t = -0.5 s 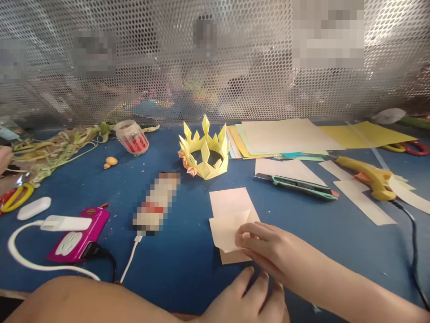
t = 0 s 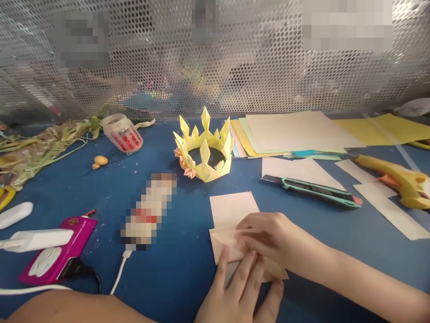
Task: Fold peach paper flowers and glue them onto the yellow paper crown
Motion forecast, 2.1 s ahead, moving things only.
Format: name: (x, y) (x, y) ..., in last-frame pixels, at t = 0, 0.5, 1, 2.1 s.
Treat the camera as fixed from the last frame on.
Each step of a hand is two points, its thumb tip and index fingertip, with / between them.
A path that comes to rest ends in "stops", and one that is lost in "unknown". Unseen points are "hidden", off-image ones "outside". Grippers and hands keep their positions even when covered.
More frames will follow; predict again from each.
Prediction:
small folded peach paper: (232, 244) (235, 242) (237, 240) (238, 233)
left hand: (275, 308)/(280, 279) (269, 313)/(271, 268) (265, 301)/(274, 267) unknown
right hand: (242, 235)/(240, 242) (259, 234)/(245, 234) (267, 250)/(245, 230) (266, 246)/(244, 222)

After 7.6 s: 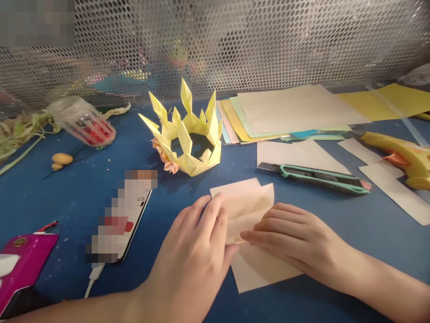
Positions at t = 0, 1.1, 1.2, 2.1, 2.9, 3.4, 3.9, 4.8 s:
left hand: (233, 231)/(228, 209) (259, 280)/(244, 229) (259, 280)/(241, 229) (239, 264)/(241, 231) (246, 267)/(237, 232) (248, 264)/(241, 233) (250, 266)/(245, 237) (249, 264)/(245, 236)
right hand: (263, 240)/(245, 239) (263, 226)/(245, 218) (265, 223)/(254, 223) (271, 222)/(250, 223) (265, 214)/(256, 218) (263, 214)/(259, 218) (265, 218)/(261, 221) (266, 220)/(258, 226)

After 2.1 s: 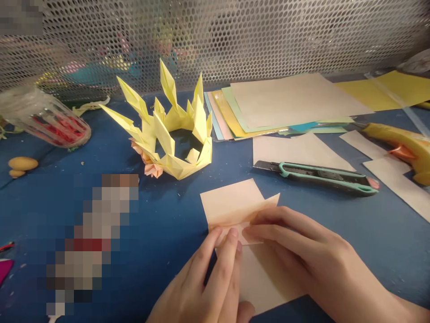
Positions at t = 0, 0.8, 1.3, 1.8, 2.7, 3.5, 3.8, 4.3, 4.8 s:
small folded peach paper: (243, 224) (235, 216) stops
left hand: (234, 285)/(236, 242) (242, 292)/(232, 246) (244, 288)/(236, 247) (247, 291)/(241, 253) (246, 288)/(240, 250) (247, 288)/(243, 247) (249, 292)/(245, 248) (246, 294)/(251, 247) (248, 293)/(246, 251)
right hand: (271, 234)/(246, 237) (264, 224)/(253, 229) (261, 222)/(257, 228) (263, 228)/(259, 233) (265, 231)/(256, 238) (254, 229)/(252, 234) (258, 231)/(253, 234) (274, 231)/(247, 221) (252, 231)/(245, 225)

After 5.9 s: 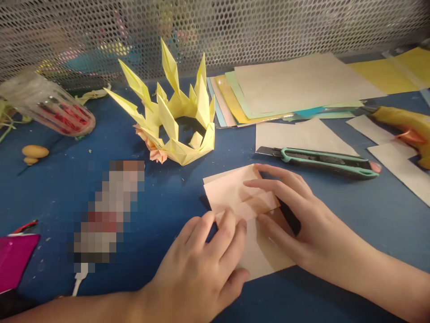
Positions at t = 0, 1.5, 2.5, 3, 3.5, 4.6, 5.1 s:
small folded peach paper: (239, 195) (243, 223) (241, 222) (239, 222) (239, 221) (240, 224) (241, 227)
left hand: (243, 257)/(244, 222) (231, 239)/(242, 234) (226, 257)/(238, 241) (248, 290)/(239, 242) (246, 296)/(247, 242) (248, 297)/(241, 244) (216, 279)/(229, 263)
right hand: (267, 209)/(247, 188) (249, 240)/(253, 247) (253, 214)/(245, 219) (251, 213)/(251, 217) (243, 225)/(250, 217) (249, 217)/(258, 208) (260, 213)/(264, 208)

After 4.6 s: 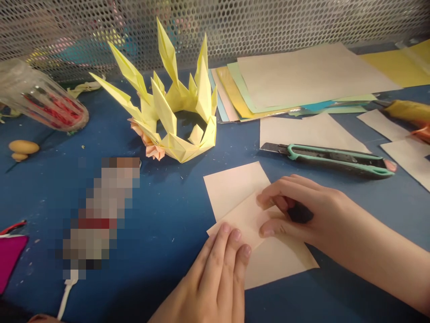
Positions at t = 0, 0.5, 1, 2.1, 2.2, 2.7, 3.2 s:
small folded peach paper: (244, 226) (244, 229) (244, 243) (268, 286) (271, 292) (267, 295) (258, 268)
left hand: (252, 306)/(244, 248) (217, 287)/(232, 269) unknown
right hand: (254, 220)/(263, 209) (265, 215)/(269, 209) (265, 215)/(255, 205) (253, 229)/(247, 211) (256, 224)/(249, 210) outside/(275, 294) outside/(270, 308)

